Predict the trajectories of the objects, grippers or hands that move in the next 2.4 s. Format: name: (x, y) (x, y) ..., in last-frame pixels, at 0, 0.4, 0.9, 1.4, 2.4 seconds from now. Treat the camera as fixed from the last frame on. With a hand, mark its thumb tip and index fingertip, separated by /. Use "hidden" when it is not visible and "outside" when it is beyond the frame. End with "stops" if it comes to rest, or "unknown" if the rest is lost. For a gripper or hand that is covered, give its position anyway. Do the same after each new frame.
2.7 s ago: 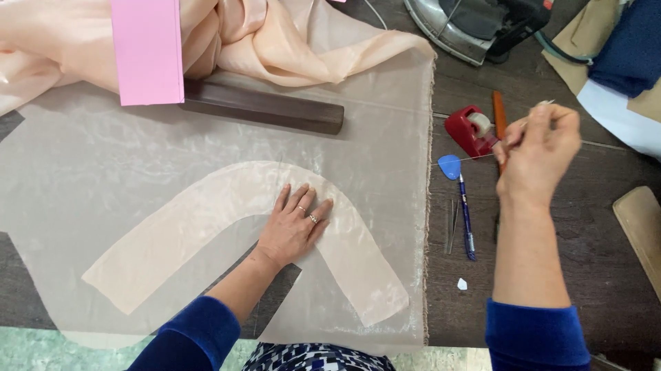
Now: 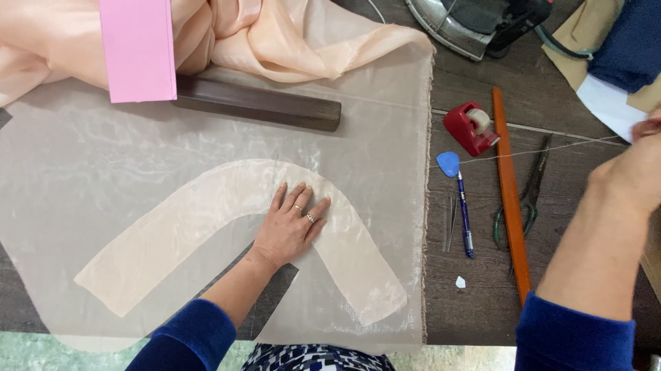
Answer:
sewing needle with white thread: hidden (594, 105) (381, 159) (320, 177) (316, 183)
left hand: (323, 220)/(327, 199) (324, 222)/(329, 199) (312, 218)/(314, 193) (309, 215)/(311, 189) (311, 211)/(313, 187)

